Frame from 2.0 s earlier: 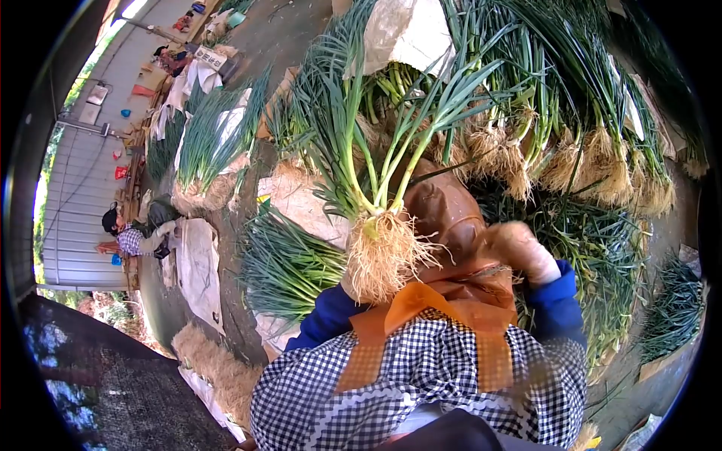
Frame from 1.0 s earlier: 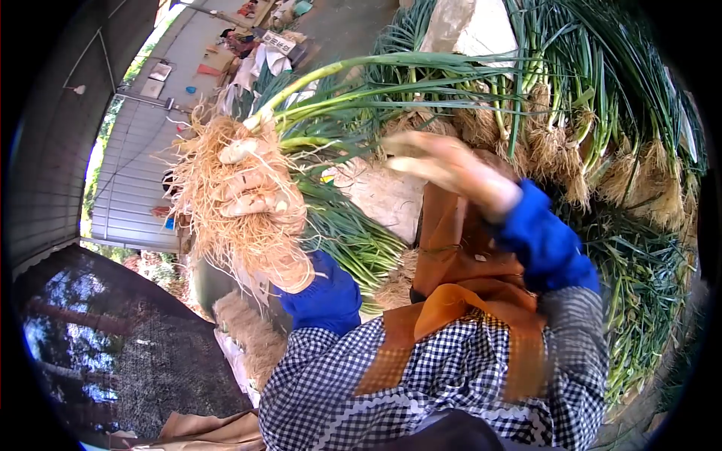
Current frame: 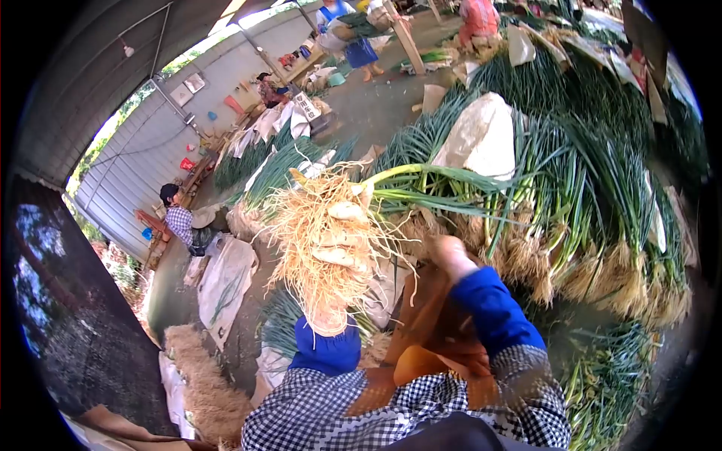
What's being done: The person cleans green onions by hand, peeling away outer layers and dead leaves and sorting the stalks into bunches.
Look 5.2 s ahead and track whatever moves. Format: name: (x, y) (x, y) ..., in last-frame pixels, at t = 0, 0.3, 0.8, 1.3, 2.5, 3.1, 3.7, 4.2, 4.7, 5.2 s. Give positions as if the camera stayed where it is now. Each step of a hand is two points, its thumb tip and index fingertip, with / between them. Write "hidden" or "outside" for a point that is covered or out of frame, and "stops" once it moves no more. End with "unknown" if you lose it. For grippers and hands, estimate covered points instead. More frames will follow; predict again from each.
large bunch of green onions: (378, 197) (368, 203) (406, 119) (537, 238) (549, 279) (541, 272) (542, 279) (545, 286) (542, 295) (539, 292)
left hand: (308, 235)/(338, 205) (325, 222)/(363, 199) (417, 198)/(427, 209) (500, 284)/(495, 270) (522, 337)/(532, 336) (518, 332)/(527, 338) (511, 330)/(521, 335) (512, 336)/(523, 342) (512, 334)/(523, 340) (509, 328)/(522, 334)
right hand: (429, 248)/(431, 247) (486, 226)/(466, 226) (474, 89)/(432, 96) (535, 254)/(515, 244) (548, 286)/(570, 265) (543, 272)/(563, 250) (656, 224)/(664, 214) (568, 332)/(560, 333) (550, 342)/(540, 350) (564, 351)/(569, 344)

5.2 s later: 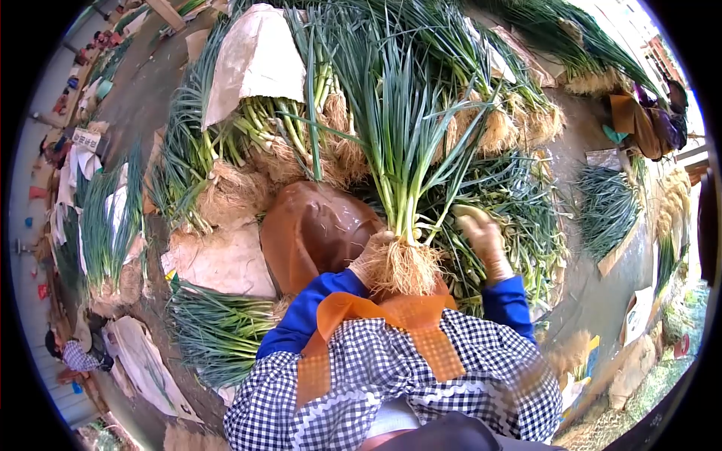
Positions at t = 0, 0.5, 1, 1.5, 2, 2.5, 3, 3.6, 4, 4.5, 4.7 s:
large bunch of green onions: (402, 180) (400, 178) (401, 174) (398, 150) (307, 224) (101, 337) (239, 352) (245, 359) (239, 355) stops
left hand: (393, 233)/(411, 229) (395, 236)/(414, 226) (404, 242)/(414, 241) (408, 243)/(413, 239) (258, 280)/(258, 264) (109, 394)/(100, 388) (263, 343)/(262, 341) (269, 367)/(272, 368) (237, 361)/(232, 356) (207, 406)/(206, 402) (179, 407)/(180, 406)
right hand: (465, 220)/(466, 210) (455, 219)/(444, 225) (414, 216)/(425, 201) (409, 222)/(403, 211) (358, 206)/(349, 186) (415, 176)/(418, 170) (422, 200)/(425, 197) (417, 205)/(422, 202) (414, 209)/(418, 206) stops

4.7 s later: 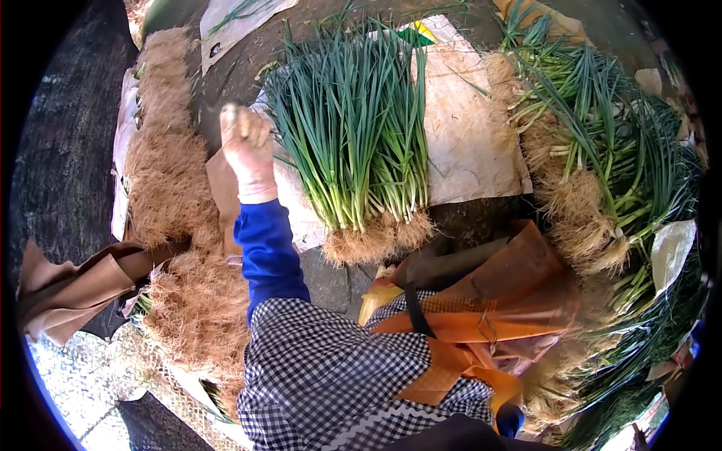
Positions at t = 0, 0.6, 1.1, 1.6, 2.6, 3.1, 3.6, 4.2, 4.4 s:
small bunch of green onions: hidden hidden hidden hidden (611, 386) (594, 367) (585, 373) stops
long loose green onion leaf: (614, 364) (614, 364) (614, 364) (614, 364) (578, 399) (567, 366) (570, 360) stops
left hand: (236, 109)/(241, 113) (355, 128)/(355, 127) (568, 213)/(577, 196) (497, 418)/(500, 417) (596, 369)/(595, 365) (563, 383)/(557, 386) (560, 377)/(557, 375) (565, 371)/(558, 375) (562, 377)/(561, 375)
right hand: (512, 361)/(512, 362) (508, 365)/(507, 366) (514, 373)/(511, 373) (586, 391)/(587, 387) (600, 390)/(597, 385) (589, 368)/(585, 362) (583, 391)/(577, 383) (516, 406)/(518, 405) (567, 387)/(565, 383)

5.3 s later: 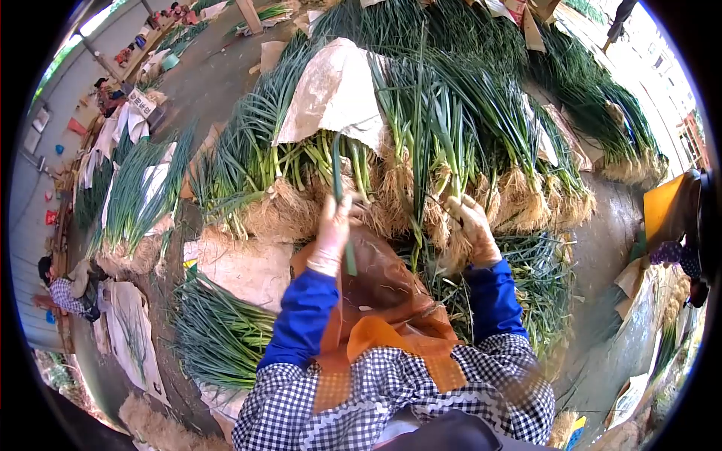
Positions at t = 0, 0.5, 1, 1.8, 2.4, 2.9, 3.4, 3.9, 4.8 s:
small bunch of green onions: (420, 192) (410, 197) (410, 201) (410, 200) (371, 156) (429, 215) (429, 213) (425, 213) (416, 214)
left hand: (353, 197)/(343, 185) (405, 251)/(410, 243) (400, 251)/(408, 241) (401, 257)/(407, 260) (387, 230)/(390, 224) (439, 271)/(430, 267) (431, 266)/(425, 261) (429, 262)/(424, 256) (412, 251)/(420, 253)
right hand: (447, 201)/(443, 201) (433, 241)/(437, 252) (463, 230)/(454, 239) (415, 246)/(420, 255) (451, 196)/(458, 200) (448, 233)/(456, 237) (465, 262)/(473, 267) (476, 300)/(480, 307) (478, 280)/(476, 285)

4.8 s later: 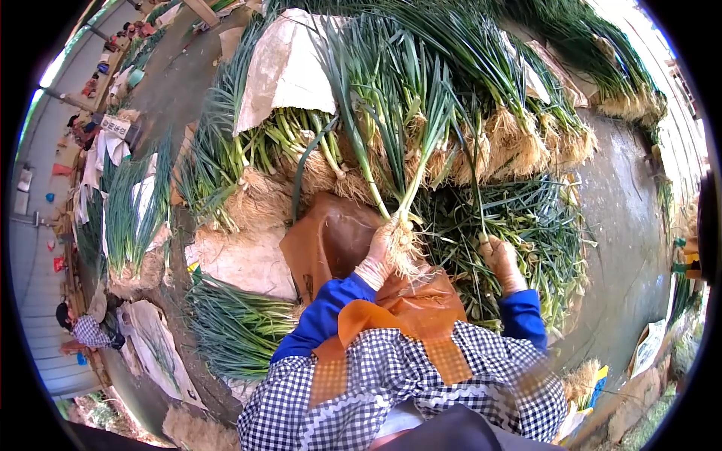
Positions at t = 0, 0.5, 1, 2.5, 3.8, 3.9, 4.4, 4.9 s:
small bunch of green onions: (397, 175) (401, 184) (415, 182) (355, 153) (355, 185) (358, 186) (351, 192) (363, 193)
left hand: (398, 216)/(408, 217) (402, 221)/(413, 222) (410, 228)/(411, 206) (360, 194)/(369, 185) (415, 238)/(405, 231) (415, 239)/(409, 229) (411, 239)/(414, 230) (423, 242)/(432, 239)
right hand: (477, 237)/(476, 242) (411, 231)/(412, 227) (415, 221)/(428, 219) (426, 241)/(436, 232) (503, 234)/(502, 241) (518, 244)/(526, 248) (417, 204)/(420, 222) (463, 217)/(463, 240)

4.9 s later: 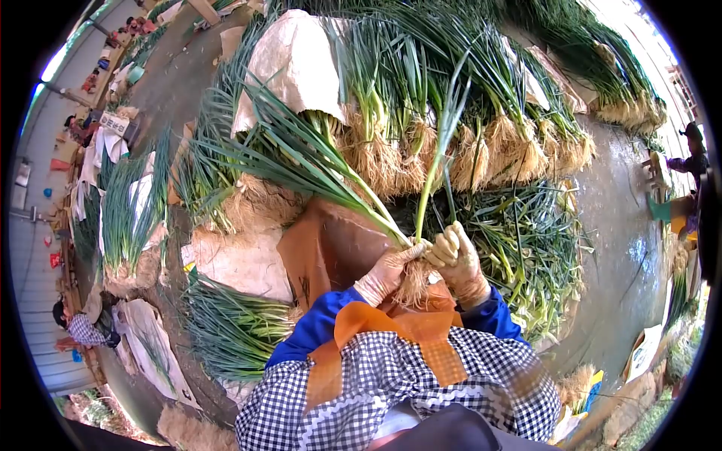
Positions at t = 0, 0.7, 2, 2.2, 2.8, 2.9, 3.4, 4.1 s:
small bunch of green onions: (361, 197) (319, 175) (353, 194) (355, 195) (350, 193) (353, 197) (359, 192) (359, 188)
left hand: (420, 247)/(429, 245) (394, 211)/(396, 200) (426, 235)/(426, 228) (424, 232)/(423, 225) (425, 236)/(419, 229) (425, 236)/(420, 230) (419, 227)/(416, 224) (416, 233)/(415, 224)
right hand: (461, 224)/(460, 246) (435, 149)/(434, 152) (424, 205)/(429, 206) (457, 264)/(456, 270) (427, 216)/(423, 209) (434, 225)/(434, 220) (490, 323)/(493, 320) (448, 242)/(443, 241)

